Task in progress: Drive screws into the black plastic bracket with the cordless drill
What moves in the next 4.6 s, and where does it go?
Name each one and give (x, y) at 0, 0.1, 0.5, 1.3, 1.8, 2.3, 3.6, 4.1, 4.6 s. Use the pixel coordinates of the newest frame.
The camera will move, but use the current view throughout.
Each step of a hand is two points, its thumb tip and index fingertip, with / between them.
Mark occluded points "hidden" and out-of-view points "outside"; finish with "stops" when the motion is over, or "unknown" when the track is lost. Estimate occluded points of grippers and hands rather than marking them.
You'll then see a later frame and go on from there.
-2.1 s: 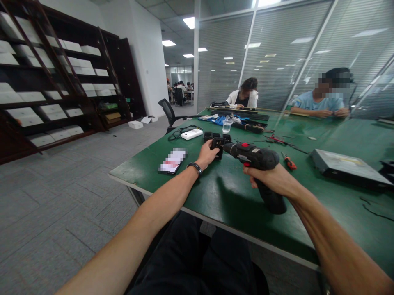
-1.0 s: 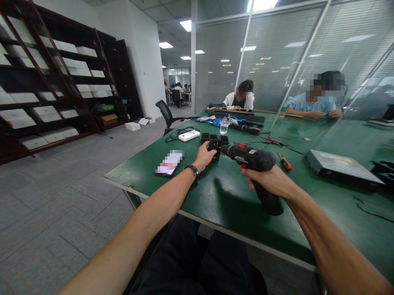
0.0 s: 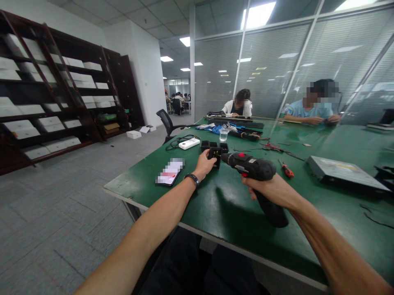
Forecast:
right hand: (238, 179)/(249, 189) (239, 180)/(247, 188) (242, 181)/(248, 188) (244, 182)/(254, 194) stops

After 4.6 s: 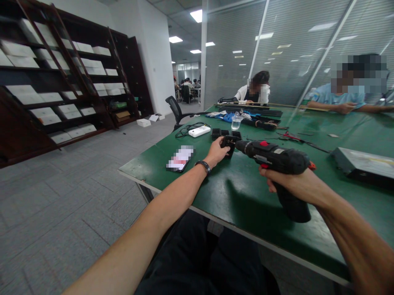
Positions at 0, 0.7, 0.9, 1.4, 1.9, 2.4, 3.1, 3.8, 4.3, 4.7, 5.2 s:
right hand: (259, 172)/(271, 185) (259, 173)/(266, 178) (260, 173)/(266, 176) stops

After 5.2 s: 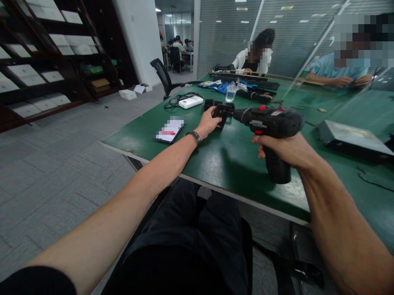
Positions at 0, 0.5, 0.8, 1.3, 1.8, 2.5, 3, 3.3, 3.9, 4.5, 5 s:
black and red cordless drill: (276, 125) (276, 124) (277, 125) (275, 128) (273, 129) (269, 131) stops
right hand: (250, 138)/(255, 143) (250, 138)/(255, 143) (250, 139)/(255, 143) (253, 139)/(256, 148) (252, 138)/(258, 150) (248, 139)/(254, 152) (247, 140)/(252, 150) stops

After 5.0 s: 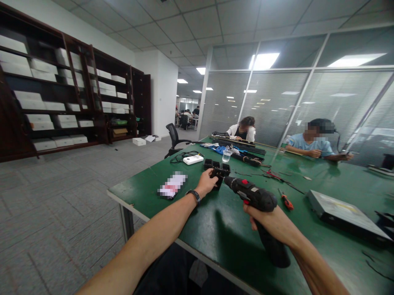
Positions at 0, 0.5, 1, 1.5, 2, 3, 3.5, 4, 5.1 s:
right hand: (242, 206)/(247, 216) (242, 206)/(248, 215) (244, 205)/(248, 213) (244, 205)/(251, 218) (240, 206)/(245, 217) (242, 206)/(252, 219) (238, 204)/(241, 209) (245, 205)/(249, 215) (246, 206)/(252, 221)

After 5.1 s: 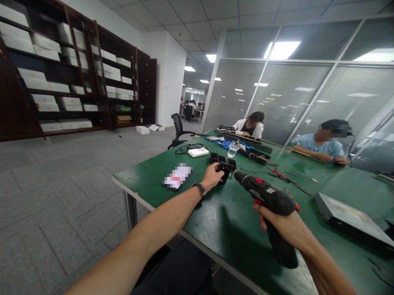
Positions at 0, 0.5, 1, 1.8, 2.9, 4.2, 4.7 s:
black and red cordless drill: (273, 201) (273, 201) (274, 201) (273, 201) (273, 201) hidden (243, 211)

